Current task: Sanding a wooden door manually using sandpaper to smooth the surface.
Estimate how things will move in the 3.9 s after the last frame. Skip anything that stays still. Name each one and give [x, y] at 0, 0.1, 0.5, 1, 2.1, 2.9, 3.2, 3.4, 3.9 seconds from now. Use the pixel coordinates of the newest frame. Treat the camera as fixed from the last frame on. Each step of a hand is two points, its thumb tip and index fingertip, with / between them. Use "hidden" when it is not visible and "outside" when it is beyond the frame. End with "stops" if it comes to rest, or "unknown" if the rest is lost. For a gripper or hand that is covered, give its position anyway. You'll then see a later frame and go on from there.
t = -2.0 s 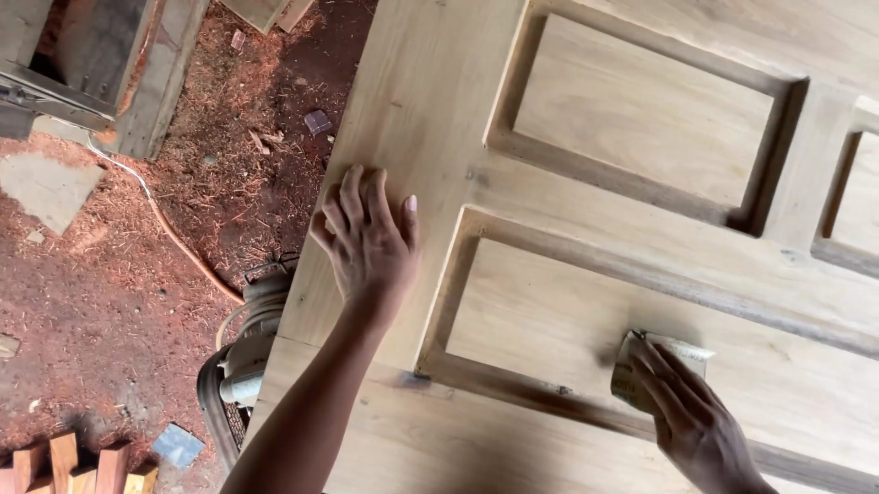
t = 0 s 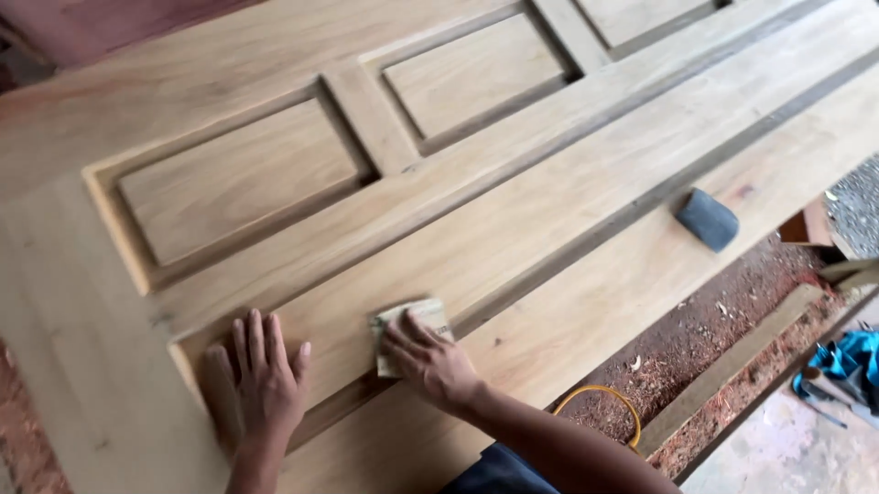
worn sandpaper piece, dark grit with cream printed back: [409, 335] [469, 279] [583, 279] [567, 222] [663, 176] [629, 196] [676, 167] [644, 190] [638, 163]
dark sandpaper piece with butterfly logo on back: [707, 220] [707, 220] [707, 220] [785, 166] [808, 131] stops
left hand: [307, 347]/[273, 317] [331, 341]/[293, 312] [588, 275]/[576, 243] [589, 235]/[587, 212] [666, 189]/[684, 167] [654, 203]/[660, 189] [702, 173]/[705, 160] [661, 193]/[671, 181] [653, 174]/[670, 153]
right hand: [440, 325]/[421, 306] [470, 301]/[457, 285] [592, 268]/[570, 261] [769, 184]/[774, 155] [786, 136]/[796, 118] [792, 132]/[798, 117] [795, 133]/[802, 116] [791, 134]/[796, 117] [789, 135]/[795, 120]

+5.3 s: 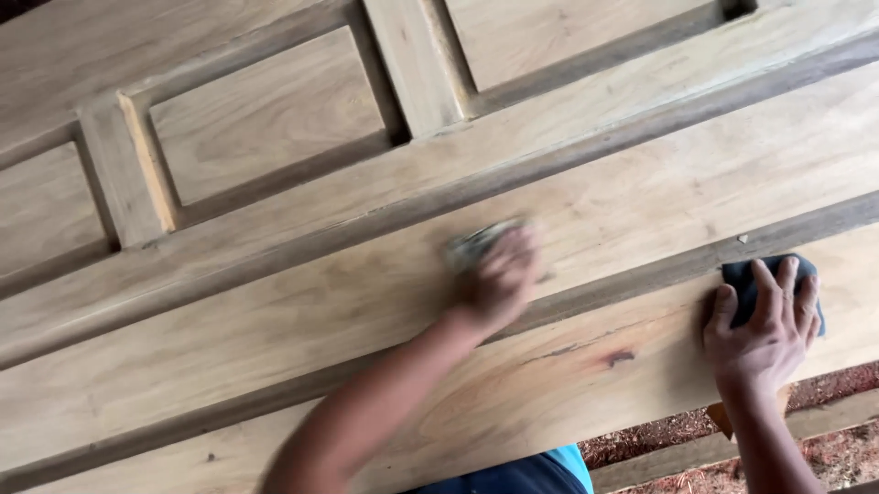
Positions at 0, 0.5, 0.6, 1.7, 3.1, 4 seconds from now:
worn sandpaper piece, dark grit with cream printed back: [488, 254] [520, 238] [435, 263] [323, 294] [337, 284] [310, 282]
left hand: [519, 263]/[533, 246] [545, 254]/[554, 243] [464, 288]/[484, 274] [354, 303]/[390, 277] [365, 286]/[396, 263] [361, 288]/[375, 259]

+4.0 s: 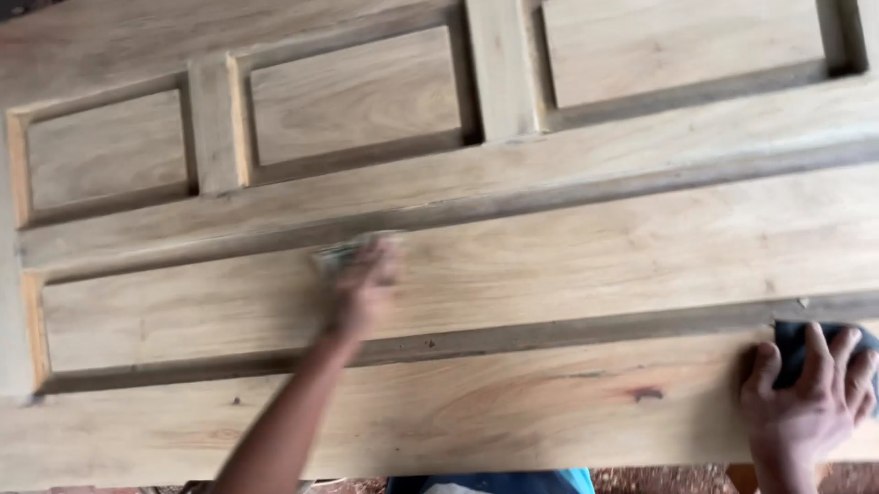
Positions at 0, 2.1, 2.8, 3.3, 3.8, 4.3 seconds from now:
worn sandpaper piece, dark grit with cream printed back: [357, 261] [297, 318] [389, 314] [362, 433] [558, 295] [355, 275]
dark sandpaper piece with butterfly logo on back: [824, 357] hidden hidden hidden [789, 374] [789, 374]
left hand: [402, 277]/[421, 251] [353, 323]/[345, 300] [420, 342]/[427, 308] [371, 429]/[374, 419] [180, 302]/[147, 291] [163, 301]/[132, 279]
right hand: [768, 354]/[813, 332] [786, 371]/[799, 348] unknown

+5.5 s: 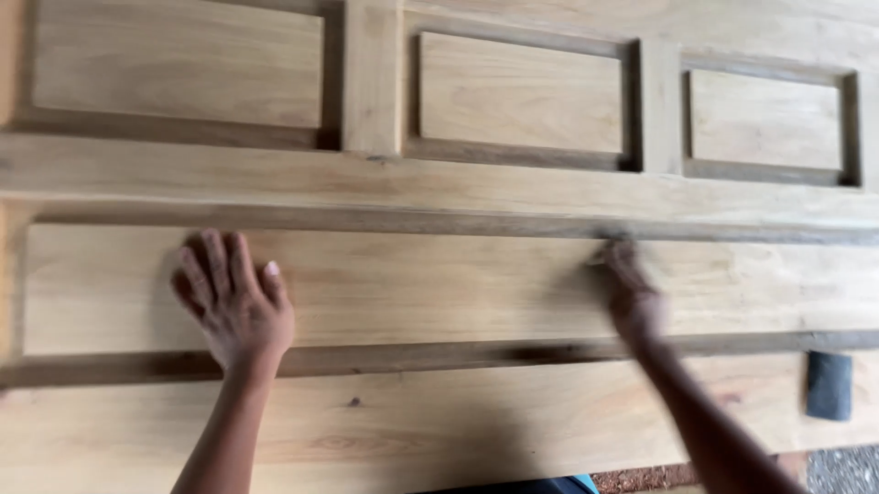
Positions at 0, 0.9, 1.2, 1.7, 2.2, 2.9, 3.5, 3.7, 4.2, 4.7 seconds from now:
worn sandpaper piece, dark grit with cream printed back: [618, 261] [331, 282] [432, 242] [561, 262] [645, 321] [761, 399] [864, 468] [826, 456] [776, 401] [793, 319]
left hand: [270, 267]/[235, 235] [158, 264]/[117, 233] [168, 262]/[119, 234] [168, 261]/[126, 234] [167, 261]/[127, 248] [704, 360]/[682, 309] [615, 352]/[608, 334] [785, 429]/[749, 384] [789, 405]/[775, 390] [785, 338]/[796, 339]
right hand: [620, 294]/[608, 253] [352, 305]/[316, 292] [435, 264]/[425, 243] [547, 292]/[553, 258] [624, 337]/[624, 311] unknown

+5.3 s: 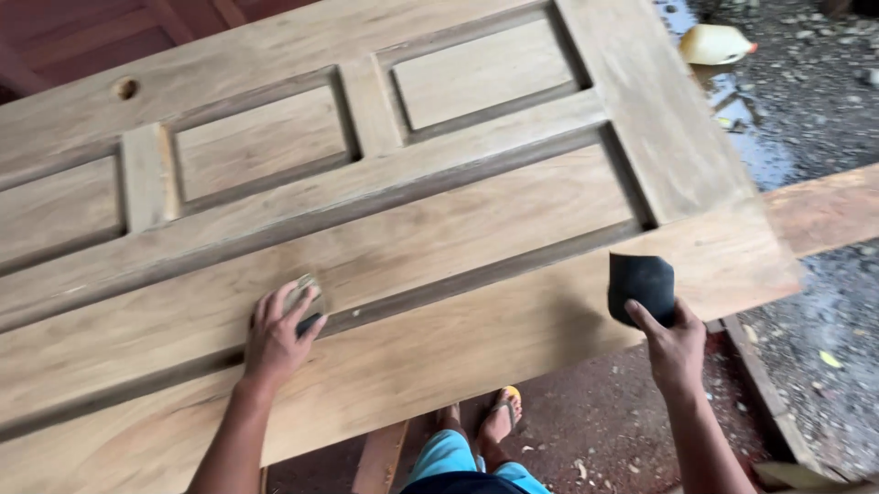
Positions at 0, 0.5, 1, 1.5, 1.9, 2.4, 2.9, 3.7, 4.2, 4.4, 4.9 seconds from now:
worn sandpaper piece, dark grit with cream printed back: [298, 307] [298, 299] [235, 368] [242, 371] [234, 381] [250, 391] [232, 413] [217, 436] [216, 440] [222, 443] [212, 443]
dark sandpaper piece with butterfly logo on back: [641, 290] [647, 215] [415, 257] [430, 280] [395, 290] hidden hidden [381, 303] [480, 270] [310, 328] [311, 323]
left hand: [323, 320]/[312, 293] [315, 311]/[324, 287] [276, 365]/[237, 360] [271, 372]/[235, 362] [260, 371]/[234, 365] [287, 389]/[250, 384] [272, 409]/[233, 399] [247, 415]/[202, 434] [249, 429]/[198, 440] [253, 441]/[200, 440] [253, 419]/[200, 443]
right hand: [624, 305]/[645, 305] [672, 264]/[671, 237] [429, 293]/[404, 279] [436, 308]/[413, 291] [407, 282]/[393, 263] [358, 292]/[355, 290] unknown

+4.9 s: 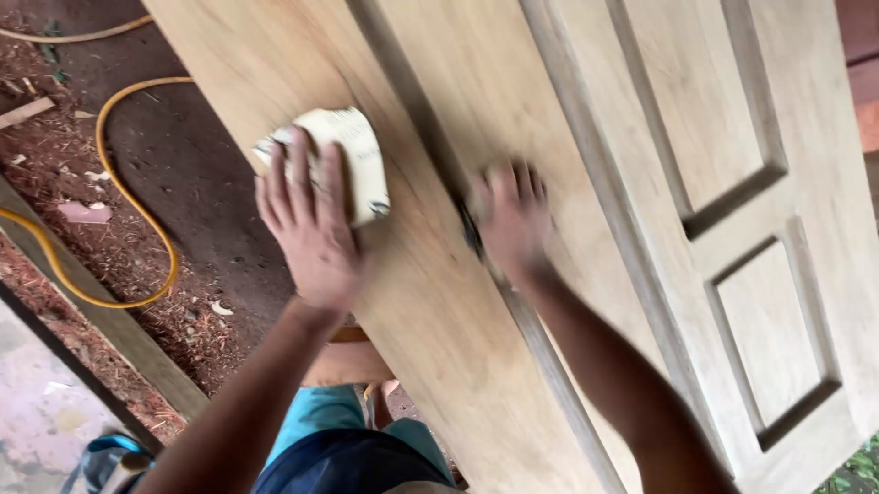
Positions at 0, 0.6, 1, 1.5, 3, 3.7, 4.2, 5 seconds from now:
worn sandpaper piece, dark grit with cream printed back: [330, 165] [343, 172] [346, 166] [358, 164] [360, 175] [371, 174] [365, 182] [368, 165]
dark sandpaper piece with butterfly logo on back: [483, 226] [607, 420] [476, 35] [654, 488] [563, 307] [540, 285] [557, 353] [588, 364]
left hand: [375, 214]/[324, 146] [365, 209]/[337, 154] [371, 201]/[346, 141] [381, 202]/[353, 148] [400, 220]/[331, 149] [392, 223]/[345, 147] [409, 223]/[334, 153] [385, 209]/[360, 151]
right hand: [482, 176]/[489, 185] [622, 391]/[622, 383] outside [666, 453]/[664, 448] [569, 267]/[567, 263] [539, 246]/[550, 247] [568, 314]/[565, 309] [593, 329]/[598, 330]

